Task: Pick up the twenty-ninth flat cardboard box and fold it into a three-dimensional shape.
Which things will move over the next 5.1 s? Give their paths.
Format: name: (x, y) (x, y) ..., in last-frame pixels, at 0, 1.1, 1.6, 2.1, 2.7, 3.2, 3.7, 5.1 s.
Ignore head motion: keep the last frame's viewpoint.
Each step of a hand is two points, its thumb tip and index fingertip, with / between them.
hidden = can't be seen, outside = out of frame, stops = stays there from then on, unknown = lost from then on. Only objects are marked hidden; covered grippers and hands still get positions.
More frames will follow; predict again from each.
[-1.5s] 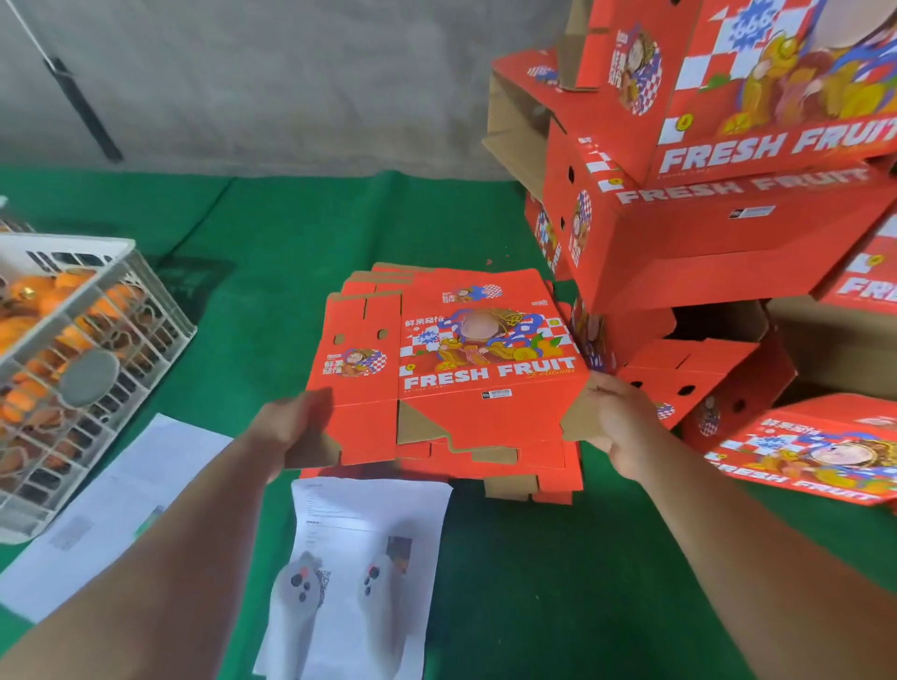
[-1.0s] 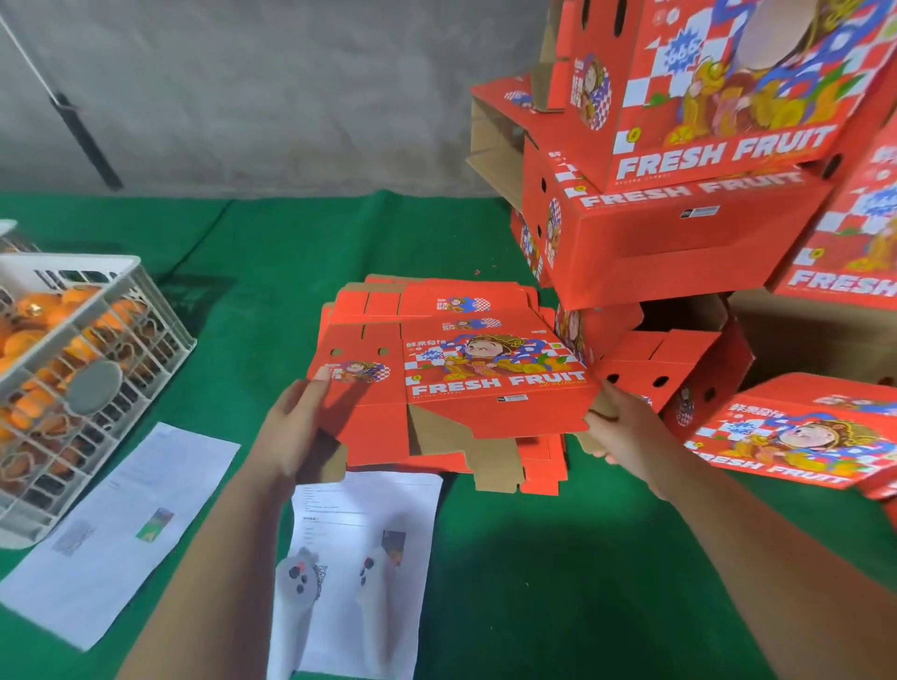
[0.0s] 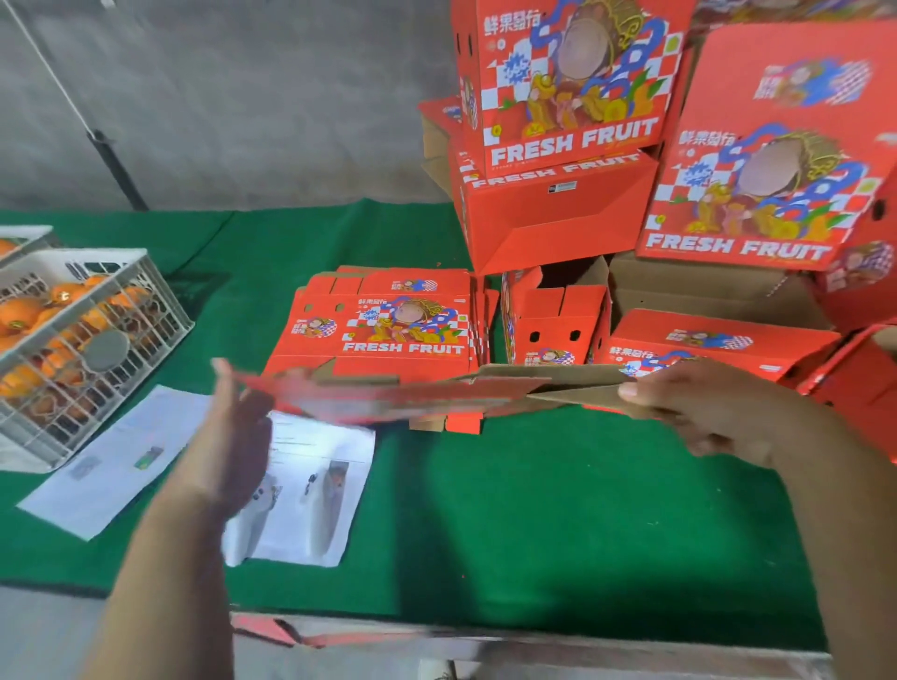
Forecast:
red Fresh Fruit cardboard box: (435, 393) (525, 419) (528, 409) (523, 418) (518, 423) (529, 439) (524, 463) (512, 291)
left hand: (228, 358)/(302, 369) (430, 353)/(441, 350) (454, 372)/(458, 377) (450, 358)/(426, 331) (522, 353)/(518, 315) (498, 321)/(492, 355) (527, 412)/(473, 351) (402, 314)/(380, 248)
right hand: (619, 392)/(634, 417) (679, 332)/(638, 358) (669, 349)/(711, 329) (637, 395)/(640, 335) (648, 408)/(619, 357) (622, 352)/(627, 339) (563, 425)/(599, 363) (710, 251)/(704, 189)

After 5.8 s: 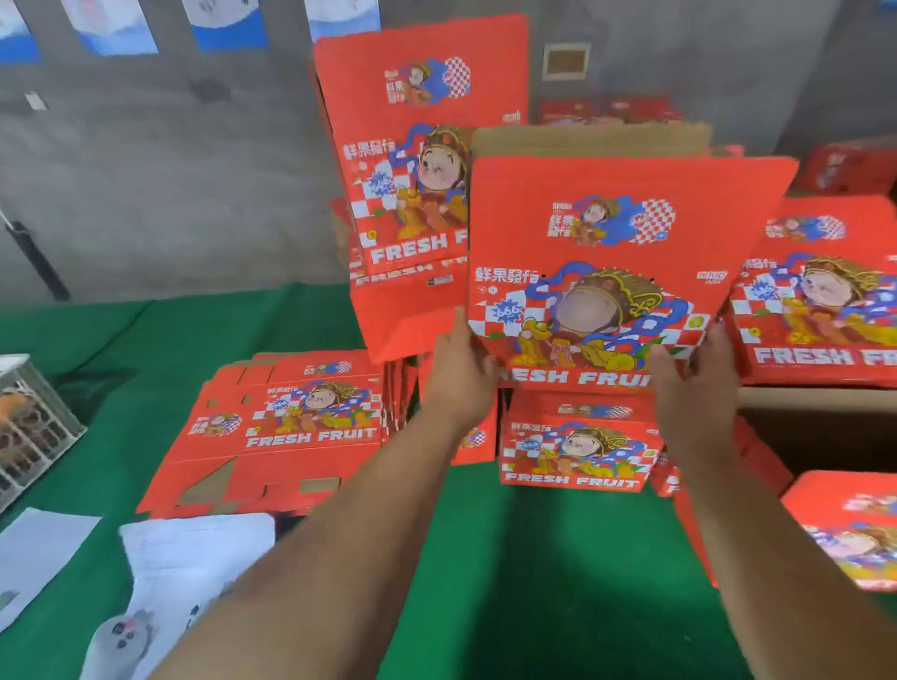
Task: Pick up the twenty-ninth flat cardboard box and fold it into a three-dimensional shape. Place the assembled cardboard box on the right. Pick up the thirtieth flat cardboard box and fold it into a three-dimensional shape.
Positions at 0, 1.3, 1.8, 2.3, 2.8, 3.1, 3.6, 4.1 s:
red Fresh Fruit cardboard box: (603, 273) (608, 347) stops
red Fresh Fruit cardboard box: (280, 428) (280, 428) (248, 412) (261, 408) (241, 370) (237, 398) (278, 451) (345, 486)
left hand: (484, 364)/(466, 310) (453, 430)/(463, 429) (229, 468)/(233, 473) (172, 446)/(171, 471) (155, 422)/(196, 433) (144, 436)/(203, 450) (188, 490)/(211, 514) (211, 508)/(253, 500)
right hand: (654, 353)/(671, 326) (467, 454)/(458, 426) (339, 468)/(353, 443) (358, 446)/(374, 445) (328, 410)/(334, 394) (333, 425)/(337, 419) (380, 434)/(388, 428) (436, 439)/(433, 414)

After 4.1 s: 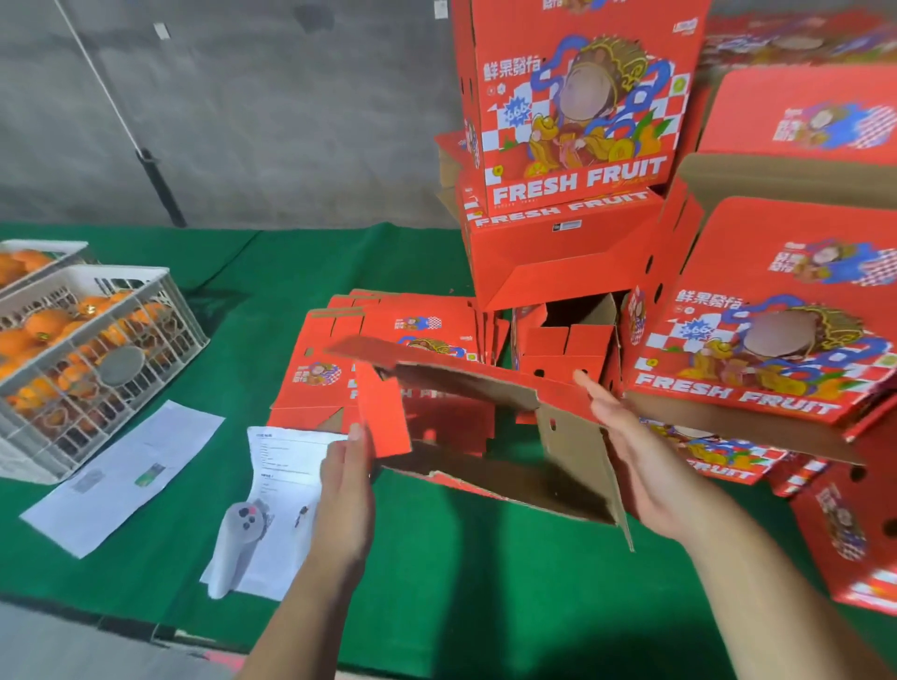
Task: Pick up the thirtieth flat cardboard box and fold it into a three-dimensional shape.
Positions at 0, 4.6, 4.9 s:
red Fresh Fruit cardboard box: (484, 428) (679, 509) (649, 544)
left hand: (347, 426)/(374, 426) (529, 418)/(504, 369) (550, 450)/(529, 395)
right hand: (575, 395)/(560, 369) (788, 516)/(788, 511) (776, 502)/(764, 489)

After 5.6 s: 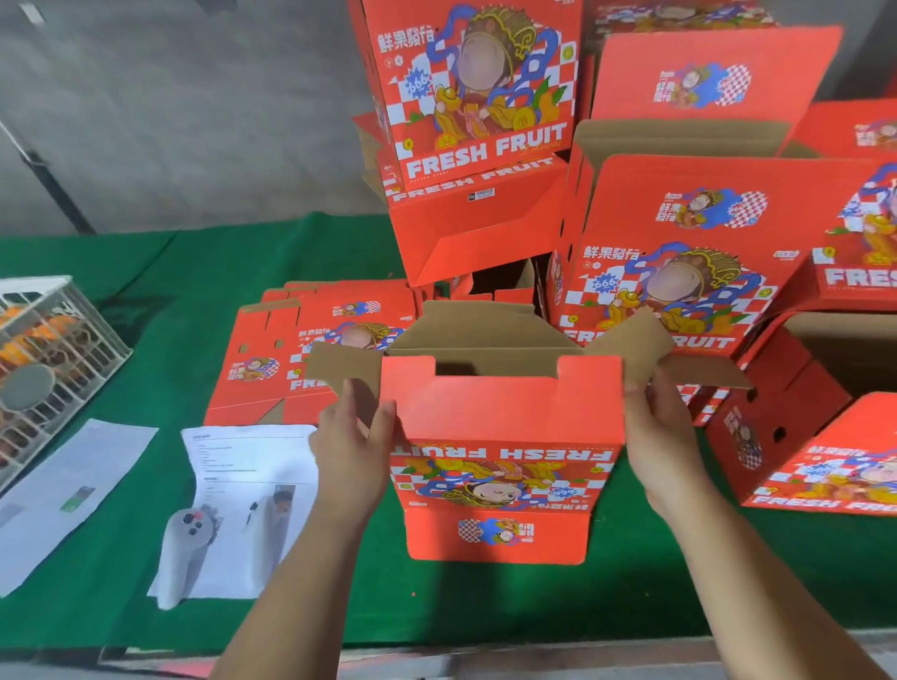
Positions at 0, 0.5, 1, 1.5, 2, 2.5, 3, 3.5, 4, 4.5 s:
red Fresh Fruit cardboard box: (498, 435) (494, 442) (491, 450) (480, 452) (471, 454) (482, 453) (473, 400) (491, 433) (571, 447) (719, 453)
left hand: (391, 397)/(369, 394) (405, 426)/(411, 389) (451, 348)/(456, 342) (422, 350)/(449, 348) (454, 401)/(382, 339) (376, 410)/(364, 458) (388, 429)/(360, 385) (423, 493)/(428, 487) (507, 482)/(496, 452) (601, 497)/(604, 459)
right hand: (627, 378)/(614, 367) (596, 429)/(586, 373) (610, 447)/(594, 389) (588, 418)/(564, 404) (503, 412)/(548, 360) (566, 354)/(572, 379) (569, 444)/(552, 420) (593, 493)/(579, 465) (688, 492)/(683, 459) (595, 474)/(719, 488)

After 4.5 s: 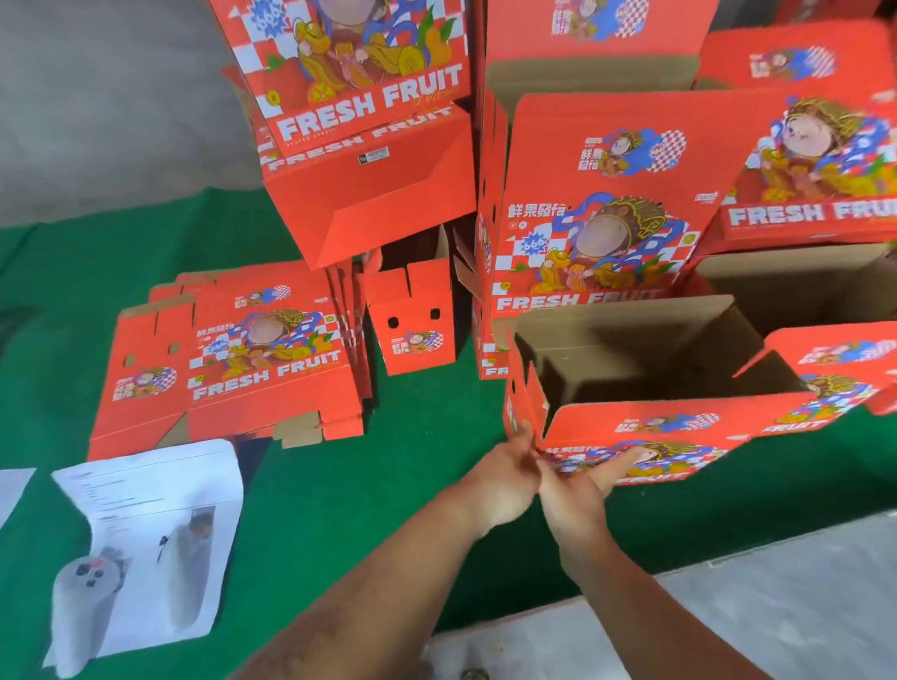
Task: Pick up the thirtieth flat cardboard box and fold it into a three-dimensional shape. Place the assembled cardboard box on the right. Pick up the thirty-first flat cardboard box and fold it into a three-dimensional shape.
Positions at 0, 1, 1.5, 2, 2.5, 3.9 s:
red Fresh Fruit cardboard box: (645, 400) (591, 408) stops
red Fresh Fruit cardboard box: (231, 362) (231, 362) (210, 348) (180, 323) (110, 344) (121, 234)
left hand: (533, 470)/(534, 429) (302, 431)/(315, 427) (139, 388)/(111, 397) (68, 334)/(85, 367) outside/(13, 378) (165, 341)/(161, 324)
right hand: (525, 449)/(643, 442) (323, 417)/(330, 416) (306, 365)/(341, 351) (279, 322)/(301, 324) (210, 308)/(215, 294) (127, 314)/(162, 307)

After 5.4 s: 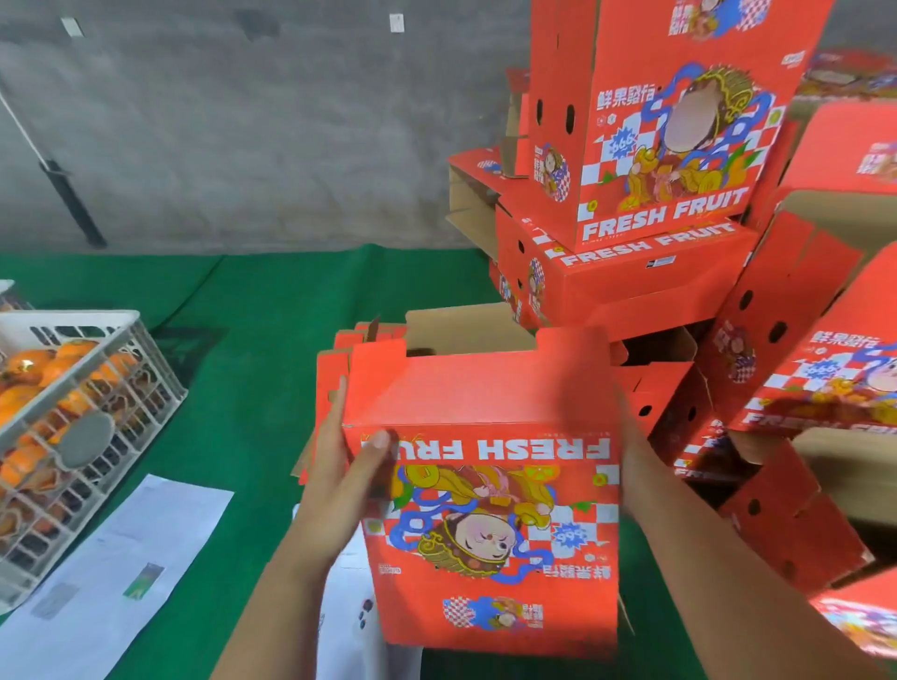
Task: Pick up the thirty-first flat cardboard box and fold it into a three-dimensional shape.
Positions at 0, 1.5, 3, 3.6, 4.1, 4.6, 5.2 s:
red Fresh Fruit cardboard box: (484, 484) (466, 394) (491, 427) (514, 465) (568, 546) (673, 549) (671, 590)
left hand: (379, 429)/(343, 375) (372, 361)/(314, 301) (469, 387)/(423, 346) (401, 389)/(406, 391) (446, 499)/(433, 448) (577, 556)/(555, 497) (612, 596)/(573, 542)
right hand: (589, 369)/(551, 391) (578, 366)/(588, 320) (535, 393)/(594, 344) (604, 368)/(611, 400) (668, 469)/(649, 469) (780, 516)/(765, 474) (762, 607)/(754, 576)

